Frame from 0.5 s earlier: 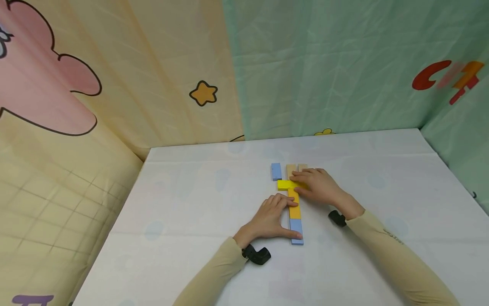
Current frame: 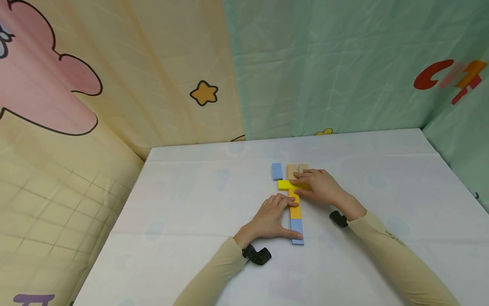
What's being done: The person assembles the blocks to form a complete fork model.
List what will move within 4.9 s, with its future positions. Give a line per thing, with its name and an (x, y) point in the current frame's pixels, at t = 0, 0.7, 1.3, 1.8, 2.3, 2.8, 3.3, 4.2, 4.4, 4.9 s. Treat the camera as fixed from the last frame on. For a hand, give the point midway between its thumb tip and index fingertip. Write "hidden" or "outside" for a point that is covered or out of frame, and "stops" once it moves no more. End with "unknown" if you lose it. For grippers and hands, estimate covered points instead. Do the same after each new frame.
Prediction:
left hand: (298, 222) (298, 222) (299, 223) (296, 211) (273, 167) (275, 166) stops

